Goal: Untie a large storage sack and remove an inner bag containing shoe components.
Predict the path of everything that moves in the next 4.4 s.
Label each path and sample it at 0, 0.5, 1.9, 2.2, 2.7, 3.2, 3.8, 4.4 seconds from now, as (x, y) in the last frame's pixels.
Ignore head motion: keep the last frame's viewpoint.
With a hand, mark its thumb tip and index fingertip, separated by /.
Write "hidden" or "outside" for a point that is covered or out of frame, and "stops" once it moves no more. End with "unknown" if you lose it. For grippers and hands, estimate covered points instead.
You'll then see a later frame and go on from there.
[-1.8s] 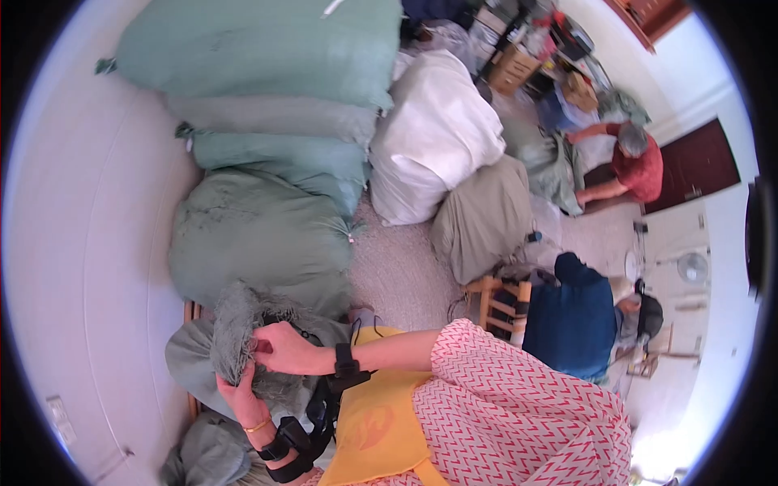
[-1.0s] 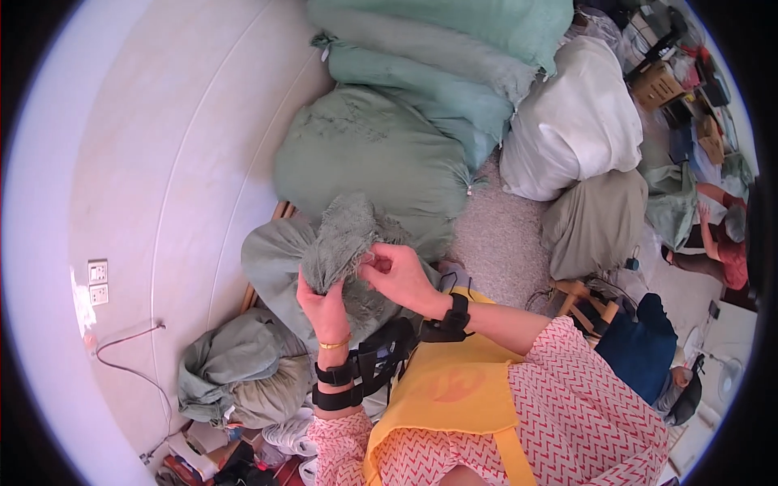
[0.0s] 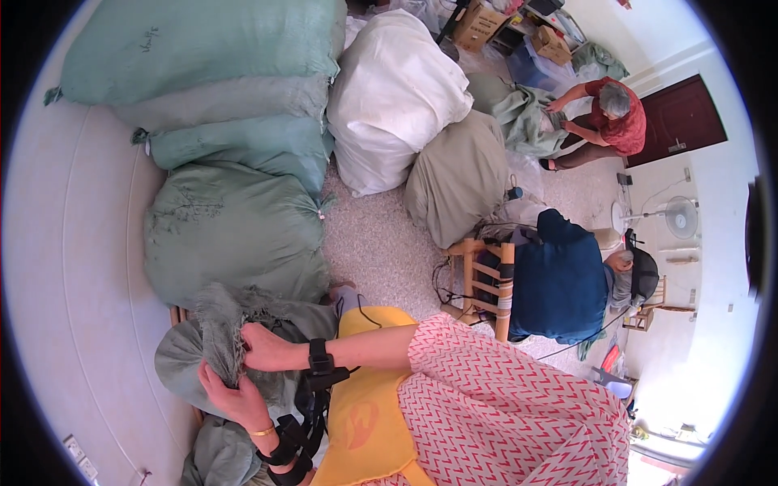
large gray-green woven sack with frayed mouth: (225, 350) (226, 353) (223, 350) (222, 349) (220, 351) (224, 347) (204, 359) (204, 359)
black tie cord: hidden hidden (209, 378) (202, 389) (194, 383) (196, 385) (191, 385) (162, 410)
left hand: (232, 371)/(205, 358) (261, 359)/(243, 358) (212, 380)/(211, 386) (206, 392)/(204, 398) (197, 392)/(197, 395) (195, 394)/(194, 397) (194, 403)/(192, 410) (178, 428)/(175, 435)
right hand: (235, 352)/(235, 346) (224, 353)/(245, 360) (227, 375)/(205, 347) (221, 378)/(205, 349) (231, 378)/(248, 331) (267, 341)/(268, 334) (236, 337)/(235, 330) (181, 396)/(173, 401)

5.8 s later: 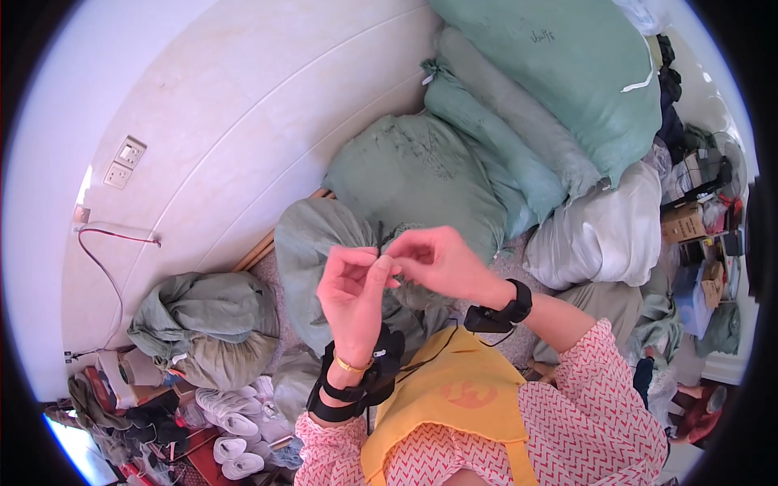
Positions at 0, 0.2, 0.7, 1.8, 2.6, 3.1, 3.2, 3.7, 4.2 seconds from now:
black tie cord: (379, 243) (393, 240) (416, 242) (415, 274) (419, 275) (423, 274) (423, 278) (412, 269) (411, 274)
left hand: (387, 260)/(374, 258) (397, 262)/(387, 257) (414, 267)/(406, 258) (414, 266)/(403, 276) (417, 269)/(409, 279) (420, 269)/(410, 278) (418, 271)/(409, 279) (379, 257)/(380, 261) (374, 250)/(364, 267)
right hand: (396, 262)/(394, 261) (395, 274)/(392, 267) (417, 246)/(422, 252) (426, 281)/(438, 271) (437, 287)/(450, 286) (446, 289)/(454, 287) (446, 288)/(452, 290) (478, 287)/(473, 295) (470, 257)/(460, 271)

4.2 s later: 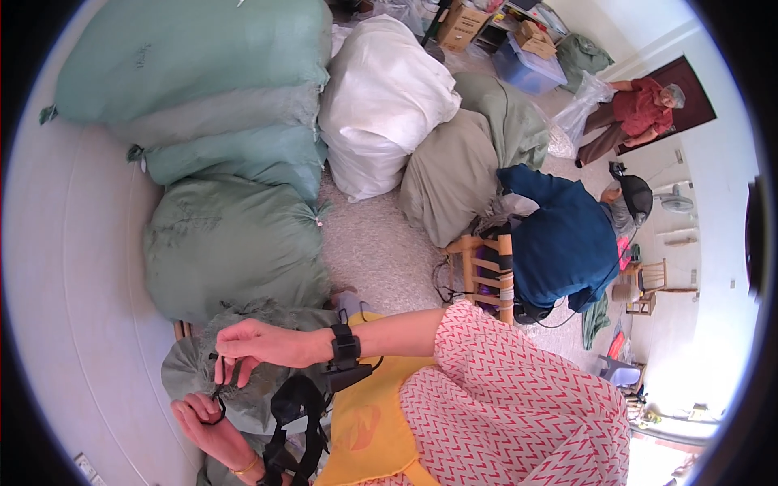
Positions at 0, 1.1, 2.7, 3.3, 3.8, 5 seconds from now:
large gray-green woven sack with frayed mouth: (243, 386) (200, 391) (194, 424) (205, 415) (210, 413) (214, 400)
black tie cord: (220, 386) (259, 382) (119, 383) (139, 297) (167, 352) hidden
left hand: (184, 403)/(196, 416) (220, 412)/(226, 420) (258, 408)/(251, 413) (243, 402)/(243, 411) (239, 379)/(249, 383) (271, 389)/(263, 393)
right hand: (220, 346)/(229, 361) (268, 389)/(252, 371) (105, 375)/(114, 385) (130, 292)/(138, 268) (213, 338)/(208, 341) (256, 238)/(248, 236)

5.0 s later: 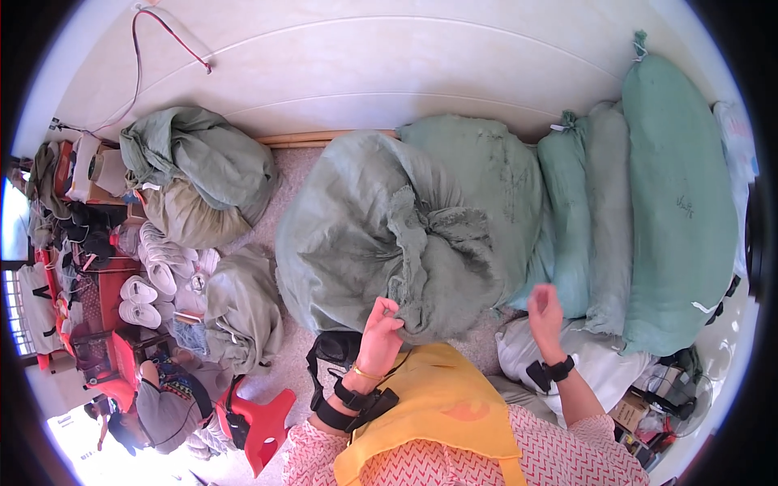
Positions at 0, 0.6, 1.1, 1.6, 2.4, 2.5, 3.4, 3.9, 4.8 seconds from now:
large gray-green woven sack with frayed mouth: (379, 237) (361, 238) (336, 253) (321, 271) (309, 252) (307, 251) (315, 244) (313, 247) (307, 255)
white plastic bag of shoe components: hidden hidden hidden (318, 260) (318, 260) (318, 260) (318, 260) (327, 285) (323, 308)
left hand: (401, 322)/(394, 309) (355, 318)/(343, 320) (312, 332)/(306, 317) (313, 346)/(302, 334) (291, 318)/(270, 305) (301, 316)/(266, 304) (275, 306)/(270, 294) (253, 301)/(266, 293) (270, 326)/(273, 316)
right hand: (529, 303)/(531, 293) (369, 304)/(377, 295) (354, 325)/(354, 320) (340, 214)/(335, 205) (301, 263)/(293, 261) (286, 281)/(279, 280) (334, 137)/(331, 133) (360, 327)/(353, 315) (342, 312)/(346, 302)

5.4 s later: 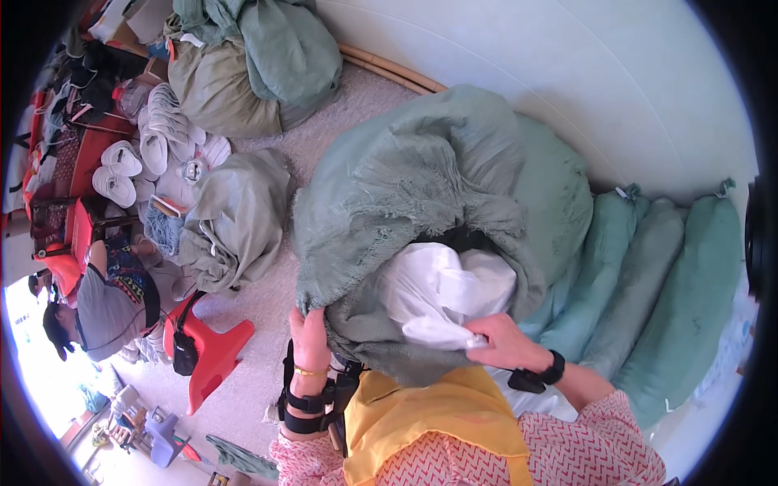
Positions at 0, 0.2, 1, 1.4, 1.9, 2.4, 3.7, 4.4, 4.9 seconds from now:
large gray-green woven sack with frayed mouth: (413, 213) (402, 202) (351, 269) (344, 240) stops
white plastic bag of shoe components: (445, 292) (475, 312) (671, 375) (335, 460) outside outside outside outside outside
left hand: (320, 296)/(316, 287) (319, 294)/(316, 283) (382, 356)/(356, 339) (348, 406)/(325, 404) (341, 450)/(325, 452) (296, 469)/(284, 469) (175, 476)/(183, 477) outside outside
right hand: (472, 354)/(463, 338) (523, 378)/(518, 356) unknown

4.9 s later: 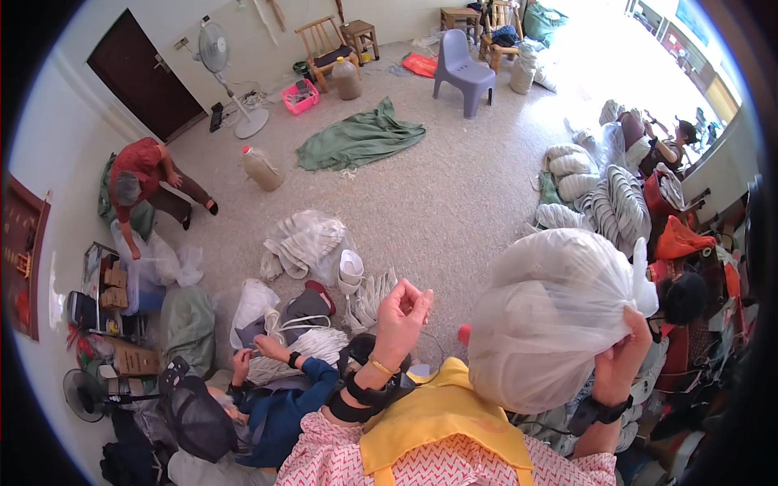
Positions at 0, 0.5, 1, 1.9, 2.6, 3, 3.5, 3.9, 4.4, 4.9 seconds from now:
white plastic bag of shoe components: (550, 318) (537, 223) (511, 155) (455, 44) (424, 13) (415, 4) (410, 9) (396, 9) (385, 8) (386, 8)
left hand: (432, 292)/(421, 304) (395, 219)/(387, 228) (365, 150)/(358, 157) (367, 67)/(364, 70) (365, 36)/(364, 38) (372, 15)/(372, 16) (365, 23)/(364, 23) (354, 22)/(353, 23) (359, 15)/(359, 15) (361, 16)/(361, 16)
right hand: (629, 309)/(621, 309) (607, 221)/(602, 221) (557, 136)/(557, 142) (472, 35)/(473, 37) (434, 6)/(433, 9) (422, 1)/(421, 3) (416, 1)/(417, 3) outside outside/(395, 2) (394, 1)/(395, 3)

